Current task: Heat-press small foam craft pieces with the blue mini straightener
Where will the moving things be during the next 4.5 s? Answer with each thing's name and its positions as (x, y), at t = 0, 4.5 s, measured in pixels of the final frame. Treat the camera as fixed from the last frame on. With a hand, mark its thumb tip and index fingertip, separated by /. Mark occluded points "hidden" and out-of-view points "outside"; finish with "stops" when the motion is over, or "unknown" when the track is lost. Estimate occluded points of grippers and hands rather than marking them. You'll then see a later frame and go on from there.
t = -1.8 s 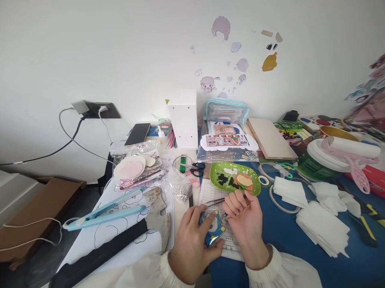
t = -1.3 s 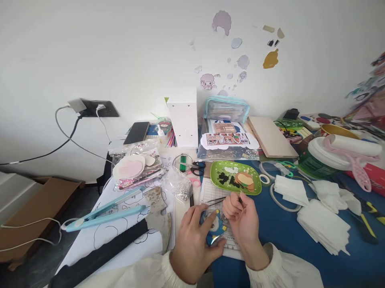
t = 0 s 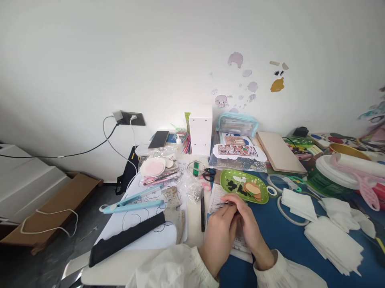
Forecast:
left hand: (234, 217)/(244, 208) (238, 214)/(239, 215)

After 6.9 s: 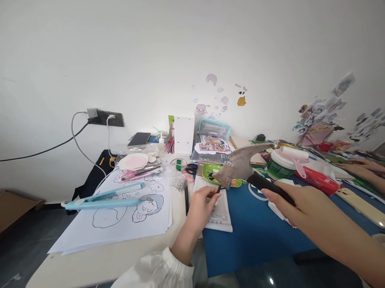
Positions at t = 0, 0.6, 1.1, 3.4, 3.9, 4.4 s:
black-handled hatchet hammer: (262, 183) (269, 178) hidden hidden hidden hidden

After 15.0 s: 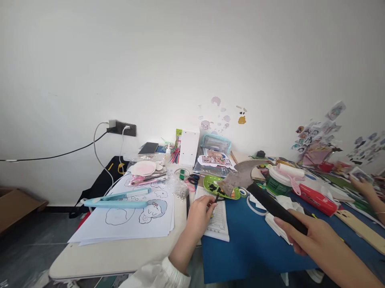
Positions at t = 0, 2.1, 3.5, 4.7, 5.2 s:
black-handled hatchet hammer: (268, 203) (265, 198) (260, 202) hidden (265, 214)
left hand: (216, 204)/(218, 205) (215, 204)/(217, 204) (215, 205)/(217, 205) (222, 200)/(221, 198) (225, 193)/(221, 202)

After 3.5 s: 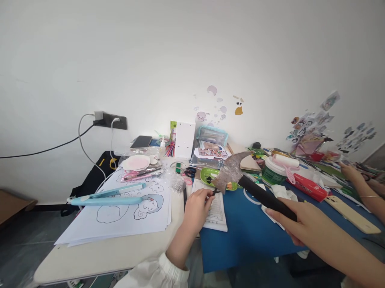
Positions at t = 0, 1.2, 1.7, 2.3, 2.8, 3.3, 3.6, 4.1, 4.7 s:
black-handled hatchet hammer: (257, 193) hidden (263, 205) (254, 200) (252, 197) (253, 196) (253, 197) (268, 199) (310, 215)
thin black metal hole punch: (214, 193) (213, 192) (217, 187) (212, 181) (215, 181) (215, 181) (214, 181) (215, 184) (217, 199)
left hand: (212, 197)/(214, 197) (219, 193)/(218, 191) (223, 185)/(218, 194) (208, 177)/(216, 193) (213, 177)/(215, 194) (214, 177)/(214, 193) (214, 177)/(214, 193) (215, 177)/(214, 193) (218, 181)/(213, 191)

